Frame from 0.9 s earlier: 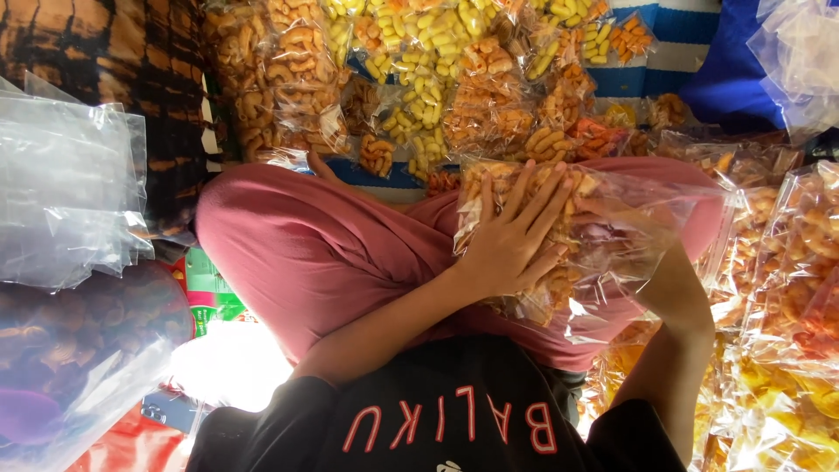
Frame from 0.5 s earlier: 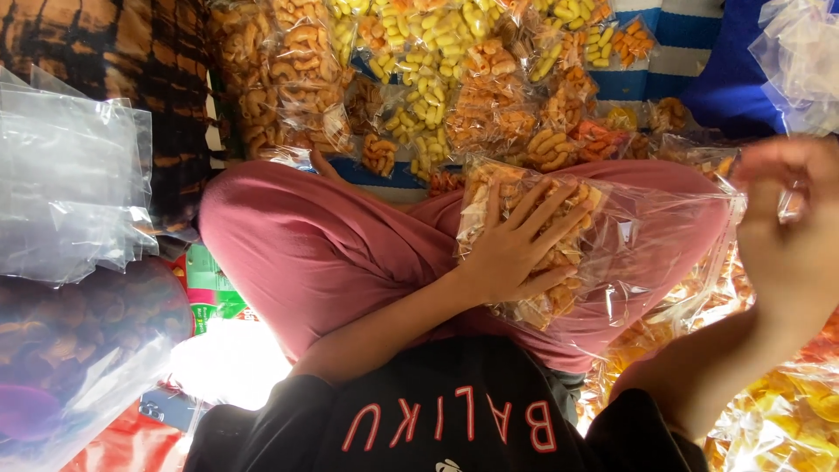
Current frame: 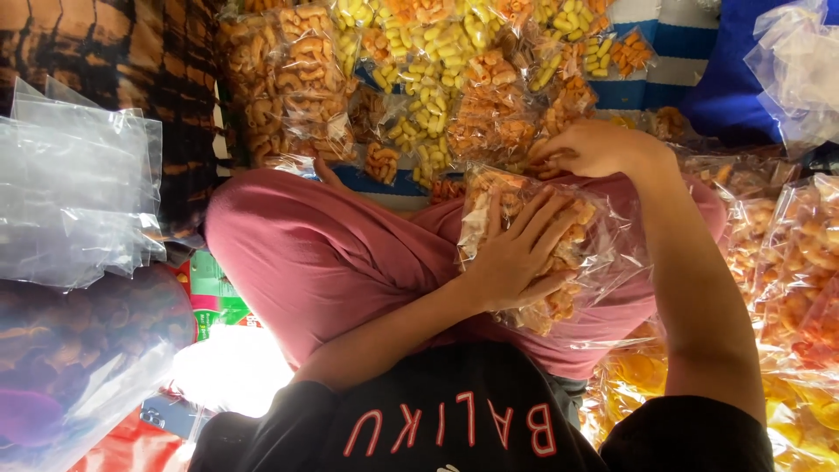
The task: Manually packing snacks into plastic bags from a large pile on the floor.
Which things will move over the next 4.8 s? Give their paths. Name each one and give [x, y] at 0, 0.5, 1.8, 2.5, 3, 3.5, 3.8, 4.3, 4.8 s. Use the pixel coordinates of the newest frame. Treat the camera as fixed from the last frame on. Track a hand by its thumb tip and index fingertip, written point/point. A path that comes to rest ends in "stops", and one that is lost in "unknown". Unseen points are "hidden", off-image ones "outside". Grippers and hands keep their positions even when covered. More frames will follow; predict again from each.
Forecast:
large clear bag of snack packets: [564, 254] [571, 253] [559, 250] [552, 251] [583, 232] [587, 237] [587, 239] [597, 248] [573, 257]
small packet of tan curled snacks: [547, 155] [647, 78] [590, 87] [547, 132] stops
small packet of orange snacks: hidden hidden hidden hidden hidden hidden hidden [406, 11] [606, 91]
left hand: [575, 273]/[582, 210] [570, 250]/[569, 204] [572, 250]/[570, 196] [570, 250]/[571, 197] [550, 254]/[544, 245] [537, 246]/[533, 232] [540, 250]/[538, 233] [556, 259]/[558, 236] [574, 247]/[582, 201]
right hand: [545, 161]/[535, 161] [631, 102]/[642, 93] [589, 83]/[593, 71] [540, 135]/[552, 96] unknown

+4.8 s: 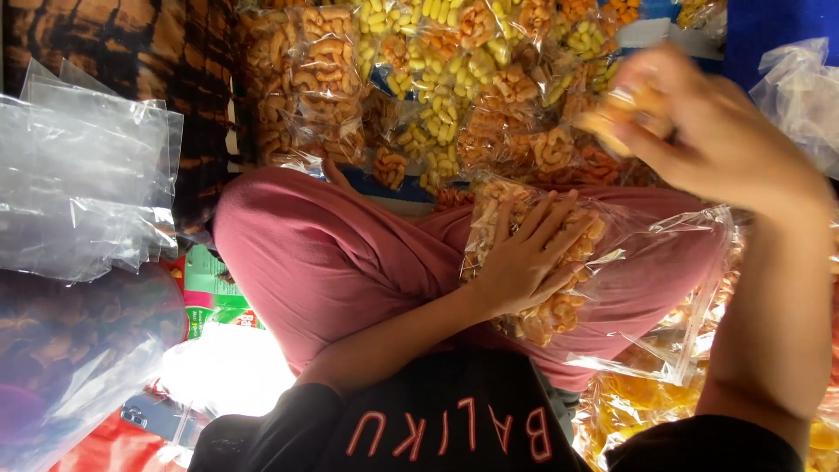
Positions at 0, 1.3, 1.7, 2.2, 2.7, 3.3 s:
small packet of orange snacks: [627, 115] [627, 255] [618, 218] [603, 214] [588, 218] [572, 213]
left hand: [581, 263]/[592, 219] [562, 250]/[588, 222] [557, 247]/[582, 216] [556, 242]/[581, 213] [558, 245]/[583, 217] [576, 256]/[563, 197]
right hand: [619, 132]/[618, 93] [637, 273]/[647, 260] [639, 241]/[629, 228] [614, 223]/[626, 226] [596, 234]/[593, 240] [602, 254]/[598, 221]

